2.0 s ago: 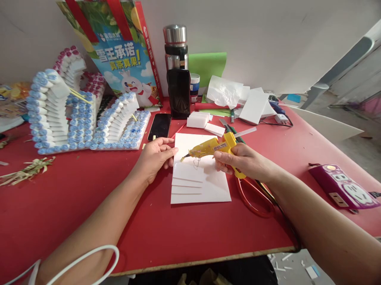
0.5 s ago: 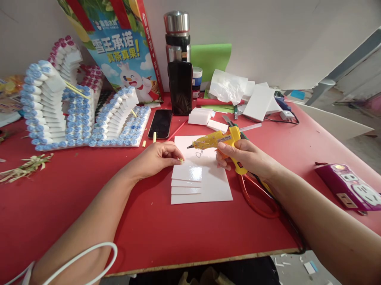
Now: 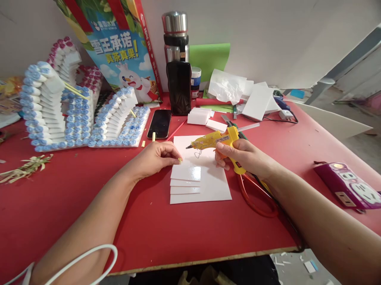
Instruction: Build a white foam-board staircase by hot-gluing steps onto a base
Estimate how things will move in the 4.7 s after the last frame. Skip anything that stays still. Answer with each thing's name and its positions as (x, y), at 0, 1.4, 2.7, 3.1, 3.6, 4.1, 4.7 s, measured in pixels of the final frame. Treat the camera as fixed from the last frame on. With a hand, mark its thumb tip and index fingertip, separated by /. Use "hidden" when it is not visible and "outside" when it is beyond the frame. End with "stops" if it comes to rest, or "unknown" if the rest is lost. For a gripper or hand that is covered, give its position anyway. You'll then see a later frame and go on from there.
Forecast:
yellow hot glue gun: (220, 141) (268, 124) (285, 142) (284, 141) (308, 130) (244, 109) (234, 120)
small white foam-board step: hidden hidden hidden hidden (203, 114) (200, 133) (204, 146)
left hand: (184, 161)/(181, 163) (141, 137)/(139, 139) (194, 120)/(200, 124) (215, 126)/(219, 124) (201, 116)/(210, 111) (204, 143)/(205, 129) (196, 140)/(207, 146)
right hand: (217, 145)/(223, 164) (259, 130)/(252, 147) (270, 148)/(277, 157) (269, 148)/(275, 157) (288, 132)/(280, 140) (215, 123)/(221, 130) (211, 141)/(218, 143)

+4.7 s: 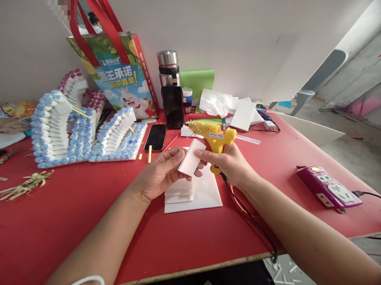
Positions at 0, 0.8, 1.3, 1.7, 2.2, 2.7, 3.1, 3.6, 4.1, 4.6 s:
yellow hot glue gun: (214, 135) (215, 139) (215, 140) (215, 140) (216, 139) (213, 144) (210, 146) (206, 151) (209, 150) (218, 140)
small white foam-board step: (192, 158) (177, 145) (178, 147) (179, 148) (180, 149) (177, 145) (175, 144) (170, 140) (170, 140) (179, 148)
left hand: (185, 153)/(195, 157) (173, 146)/(180, 146) (174, 146)/(182, 146) (175, 148)/(183, 146) (175, 148)/(183, 146) (173, 147)/(180, 145) (172, 145)/(177, 142) (167, 142)/(172, 138) (166, 142)/(171, 139) (175, 151)/(181, 145)
right hand: (197, 154)/(204, 155) (207, 142)/(208, 161) (206, 144)/(210, 162) (206, 143)/(212, 164) (206, 144)/(213, 165) (202, 148)/(195, 152) (200, 151)/(197, 160) (195, 161)/(198, 170) (199, 157)/(200, 169) (207, 145)/(213, 165)

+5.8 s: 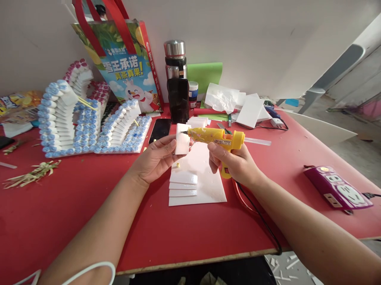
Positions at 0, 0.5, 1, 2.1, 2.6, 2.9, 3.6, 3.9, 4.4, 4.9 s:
yellow hot glue gun: (221, 139) (216, 143) (214, 147) (245, 128) (275, 143) (275, 144) stops
small white foam-board step: (183, 139) (178, 135) (176, 133) (176, 134) (181, 136) (181, 136) (207, 159) (201, 159) (185, 169) (185, 171)
left hand: (178, 141)/(186, 136) (174, 138)/(177, 133) (172, 136)/(174, 131) (171, 136)/(177, 132) (175, 139)/(182, 135) (175, 140)/(182, 135) (195, 164)/(207, 160) (188, 161)/(198, 155) (172, 161)/(166, 177) (176, 164)/(167, 181)
right hand: (209, 145)/(201, 148) (203, 152)/(194, 149) (201, 157)/(200, 160) (228, 131)/(226, 146) (260, 145)/(269, 155) unknown

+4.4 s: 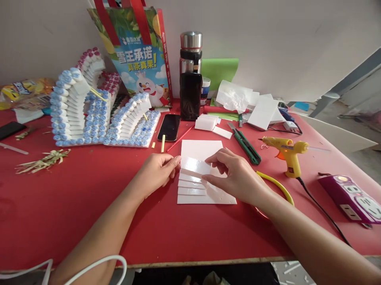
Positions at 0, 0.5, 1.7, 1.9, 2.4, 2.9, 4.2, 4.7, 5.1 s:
left hand: (183, 157)/(175, 173) (187, 161)/(176, 177) (188, 164)/(178, 177) (188, 164)/(178, 177) (185, 160)/(175, 176) (188, 164)/(178, 177) stops
right hand: (206, 176)/(209, 168) (204, 178)/(208, 168) (204, 179)/(206, 168) (204, 178)/(206, 167) (208, 171)/(211, 164) (207, 170)/(217, 182) (207, 169)/(216, 182) stops

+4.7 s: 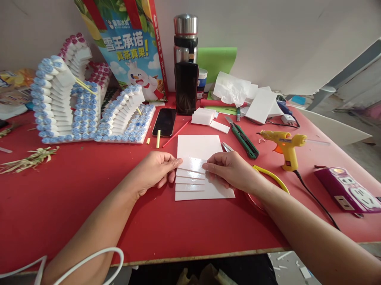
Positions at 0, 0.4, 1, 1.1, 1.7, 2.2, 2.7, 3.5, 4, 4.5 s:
left hand: (184, 159)/(174, 173) (184, 159)/(175, 172) (185, 160)/(175, 172) (184, 160)/(175, 172) (186, 153)/(183, 158) (186, 154)/(184, 158) (186, 155)/(186, 159) (186, 155)/(185, 159) (186, 154)/(186, 158) (177, 146)/(175, 153)
right hand: (203, 165)/(211, 177) (203, 168)/(211, 176) (203, 168)/(211, 176) (203, 168)/(211, 176) (203, 167)/(212, 176) (203, 167)/(212, 176) (202, 167)/(211, 176) (202, 168)/(211, 175) (202, 165)/(212, 176) (210, 154)/(212, 167)

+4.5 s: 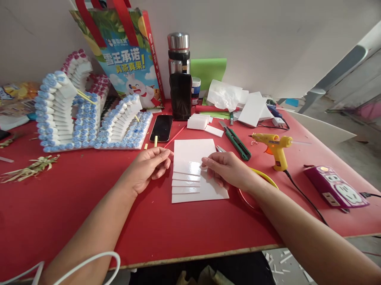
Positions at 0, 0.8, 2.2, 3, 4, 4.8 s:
white foam-board base with steps: (198, 170) (195, 168) (154, 161) (162, 180) (198, 178) (198, 178)
small white foam-board step: (188, 168) (184, 168) (144, 140) (170, 147) (203, 159) (203, 159)
short yellow support peg: hidden hidden (159, 137) (182, 145) (212, 167) (212, 167)
left hand: (172, 152)/(171, 158) (160, 176)/(163, 170) (126, 157)/(127, 145) (163, 155)/(166, 150) (172, 131)/(178, 131) (149, 143)/(144, 145)
right hand: (203, 157)/(207, 170) (217, 154)/(224, 164) (228, 141)/(225, 148) (229, 161)/(233, 161) (226, 152)/(238, 161) (223, 157)/(240, 163)

